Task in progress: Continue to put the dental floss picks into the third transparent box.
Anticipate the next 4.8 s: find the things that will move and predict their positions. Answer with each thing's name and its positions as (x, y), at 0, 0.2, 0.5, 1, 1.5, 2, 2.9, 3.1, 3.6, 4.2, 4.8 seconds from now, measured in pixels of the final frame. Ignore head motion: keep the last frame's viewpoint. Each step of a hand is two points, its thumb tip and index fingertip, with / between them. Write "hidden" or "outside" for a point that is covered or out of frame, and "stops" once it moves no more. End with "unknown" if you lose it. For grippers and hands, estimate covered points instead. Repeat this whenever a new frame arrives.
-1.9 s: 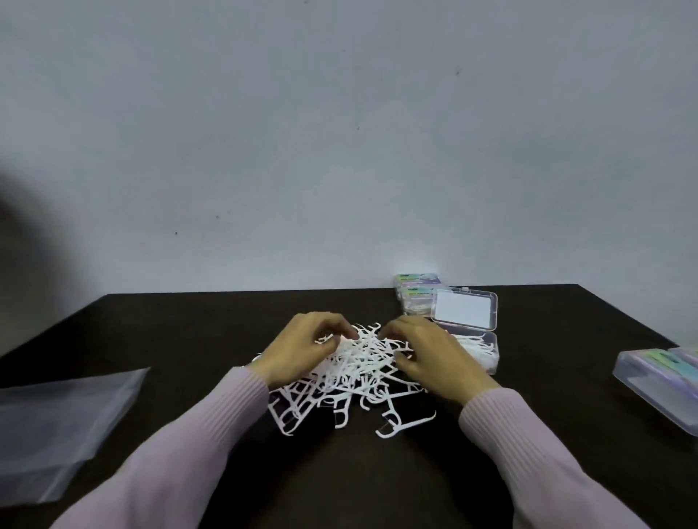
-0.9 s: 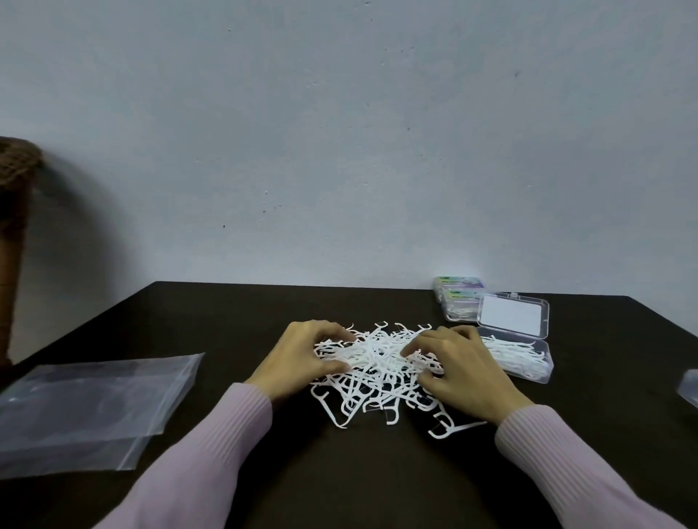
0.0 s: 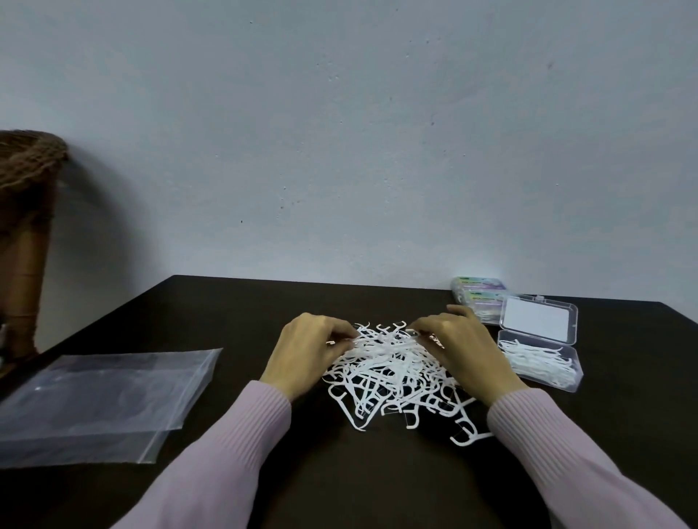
small bunch of white floss picks: hidden (365, 328) (367, 311) (387, 285) (493, 280) (530, 305) (523, 347) hidden hidden hidden hidden
small bunch of white floss picks: hidden (409, 326) (414, 314) (499, 307) (526, 324) (559, 334) (550, 352) hidden hidden hidden hidden
left hand: (357, 339)/(360, 327) (357, 331)/(358, 322) (355, 320)/(357, 310) (381, 287)/(379, 274) (483, 289)/(479, 279) (521, 311)/(516, 304) (506, 328)/(527, 329) (505, 329)/(522, 325) (506, 349)/(520, 331) (509, 344)/(526, 336) (514, 340)/(526, 335)
right hand: (415, 339)/(410, 333) (414, 328)/(405, 314) (425, 319)/(420, 298) (505, 313)/(502, 291) (537, 341)/(526, 322) (570, 347)/(553, 330) (558, 343)/(546, 335) (556, 338)/(549, 335) (531, 355)/(529, 343) (542, 356)/(537, 350) (538, 360)/(533, 353)

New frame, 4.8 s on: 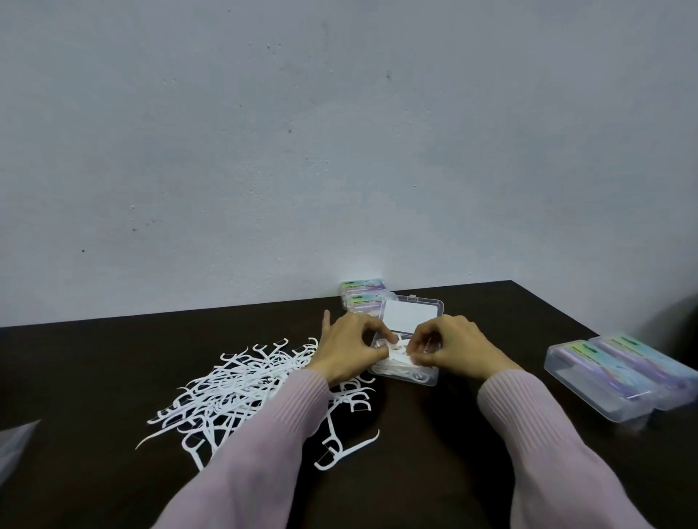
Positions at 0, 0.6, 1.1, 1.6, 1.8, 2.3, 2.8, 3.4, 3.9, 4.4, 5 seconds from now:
small bunch of white floss picks: hidden hidden hidden hidden hidden hidden hidden hidden (239, 371) (257, 336) (366, 302)
small bunch of white floss picks: hidden hidden hidden hidden hidden hidden hidden hidden (295, 355) (341, 331) (409, 340)
left hand: (386, 340)/(396, 334) (392, 343)/(396, 332) (308, 360)/(319, 350) (239, 414)/(245, 374) (248, 402)/(254, 374) (242, 392)/(247, 373) (243, 412)/(251, 362) (240, 397)/(247, 378) (232, 375)/(239, 361) (250, 347)/(253, 333) (360, 311)/(362, 298)
right hand: (407, 356)/(402, 350) (403, 339)/(409, 340) (340, 376)/(327, 350) (298, 387)/(296, 360) (303, 377)/(301, 362) (291, 375)/(280, 352) (285, 379)/(282, 338) (288, 371)/(287, 364) (297, 359)/(294, 354) (358, 333)/(353, 327) (420, 337)/(417, 329)

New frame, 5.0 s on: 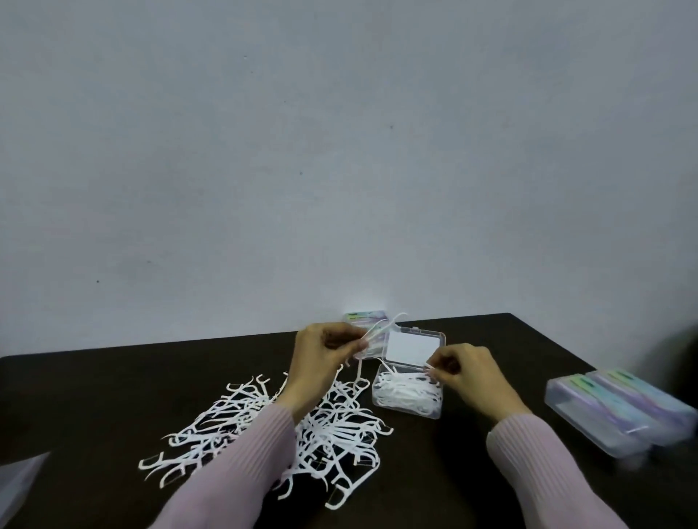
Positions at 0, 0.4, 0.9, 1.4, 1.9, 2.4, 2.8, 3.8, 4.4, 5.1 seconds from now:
small bunch of white floss picks: (374, 335) (401, 319) (406, 319) (405, 325) (409, 374) hidden hidden hidden hidden hidden
small bunch of white floss picks: (414, 372) (451, 374) (423, 378) (442, 358) (445, 353) (426, 364) (426, 374) hidden hidden hidden
single white floss pick: hidden hidden hidden hidden hidden hidden (475, 431) (478, 424) (474, 417) (431, 365)
left hand: (369, 343)/(370, 331) (399, 328)/(398, 318) (407, 326)/(403, 318) (398, 333)/(398, 322) (407, 361)/(409, 341) (384, 381)/(390, 360) (386, 369)/(383, 358) (391, 370)/(395, 362) (397, 358)/(402, 352) (411, 361)/(417, 356)
right hand: (425, 369)/(422, 361) (435, 360)/(434, 349) (409, 359)/(404, 352) (429, 351)/(425, 344) (442, 350)/(439, 342) (418, 361)/(415, 354) (451, 384)/(445, 372) (464, 411)/(463, 398) (462, 407)/(465, 400) (448, 357)/(447, 352)

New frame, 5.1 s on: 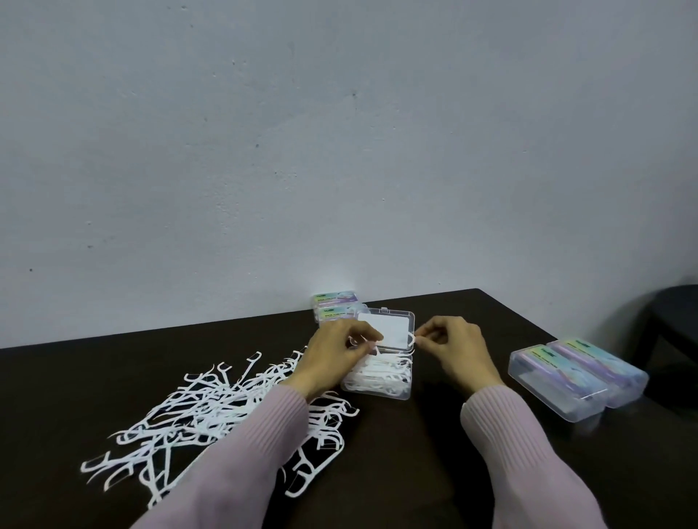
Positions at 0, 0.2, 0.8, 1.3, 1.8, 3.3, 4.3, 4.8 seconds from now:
left hand: (376, 341)/(383, 335) (362, 343)/(368, 339) (366, 352)/(370, 345) (365, 345)/(377, 342) (346, 328)/(361, 326) (354, 347)/(362, 341) (243, 415)/(252, 389) (218, 448)/(228, 410)
right hand: (414, 336)/(413, 330) (411, 345)/(411, 342) (404, 338)/(402, 334) (421, 336)/(410, 335) (391, 342)/(382, 337) (384, 355)/(379, 354) (299, 426)/(300, 382) (296, 424)/(298, 404)

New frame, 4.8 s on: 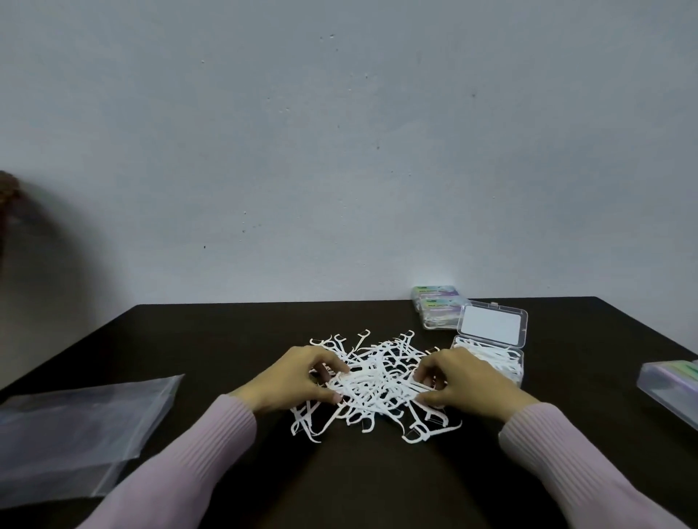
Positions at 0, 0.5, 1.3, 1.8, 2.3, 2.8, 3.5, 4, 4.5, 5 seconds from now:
small bunch of white floss picks: hidden (346, 375) (364, 325) (396, 309) (446, 306) (468, 306) (428, 294) (428, 295) (432, 297) (434, 297)
small bunch of white floss picks: hidden (412, 379) (421, 337) (469, 317) (506, 343) (522, 334) (501, 314) (495, 322) (491, 346) hidden
left hand: (344, 398)/(350, 370) (338, 386)/(339, 366) (354, 338)/(353, 319) (395, 310)/(393, 298) (445, 303)/(442, 293) (463, 309)/(459, 301) (425, 294)/(419, 285) (425, 294)/(419, 285) (429, 295)/(423, 287) (431, 296)/(423, 287)
right hand: (408, 392)/(408, 376) (417, 380)/(414, 372) (430, 339)/(428, 329) (474, 320)/(475, 313) (515, 344)/(506, 334) (536, 333)/(526, 327) (507, 316)/(508, 304) (497, 326)/(503, 317) (496, 351)/(499, 343) (488, 347)/(492, 347)

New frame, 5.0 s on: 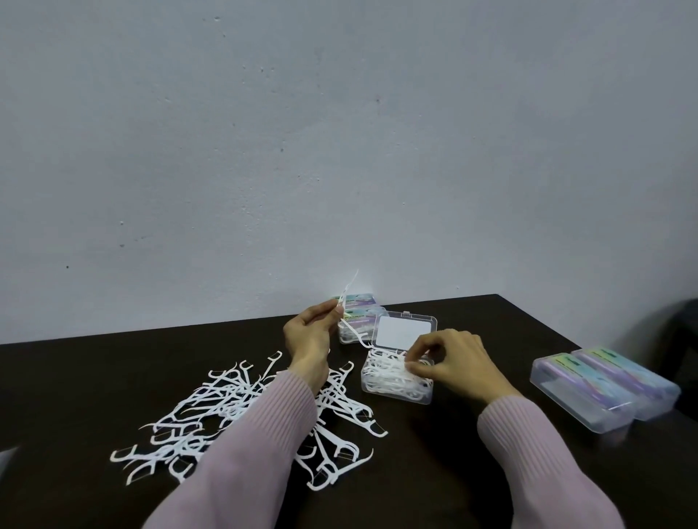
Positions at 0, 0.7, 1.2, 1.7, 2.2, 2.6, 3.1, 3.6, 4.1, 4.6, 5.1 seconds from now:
clear hinged floss pick box: (399, 363) (399, 363) (399, 363) (399, 363) (399, 363) (399, 363) (408, 369) (406, 375) (404, 375) (405, 377) (395, 356)
small bunch of white floss picks: (347, 311) (348, 310) (378, 308) (408, 356) (409, 368) hidden hidden hidden hidden hidden hidden
left hand: (343, 310)/(336, 300) (345, 311)/(339, 301) (373, 313)/(366, 304) (396, 361)/(399, 347) (373, 322)/(376, 318) (368, 320)/(373, 321) (383, 327)/(397, 331) (377, 347)/(393, 332) (383, 360)/(397, 336) (394, 390)/(402, 349) (393, 361)/(378, 326)
right hand: (400, 360)/(404, 360) (409, 349)/(405, 339) (404, 340)/(401, 327) (427, 346)/(427, 340) (411, 348)/(410, 342) (453, 317)/(454, 325) (450, 318)/(416, 328) (430, 353)/(415, 334) (424, 359)/(408, 333) (424, 358)/(407, 337) (413, 342)/(425, 329)

